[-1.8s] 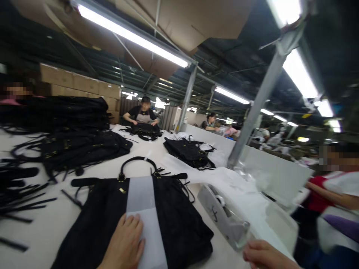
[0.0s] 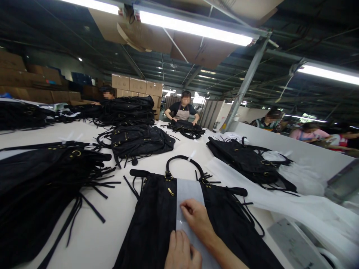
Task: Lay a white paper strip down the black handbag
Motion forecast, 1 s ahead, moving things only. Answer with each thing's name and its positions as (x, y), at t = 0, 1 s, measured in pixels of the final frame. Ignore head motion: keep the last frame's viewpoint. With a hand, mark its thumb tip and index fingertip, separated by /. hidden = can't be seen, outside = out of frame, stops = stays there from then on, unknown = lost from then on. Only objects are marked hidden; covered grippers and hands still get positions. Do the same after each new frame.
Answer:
left hand: (186, 248)/(191, 248) outside/(190, 245)

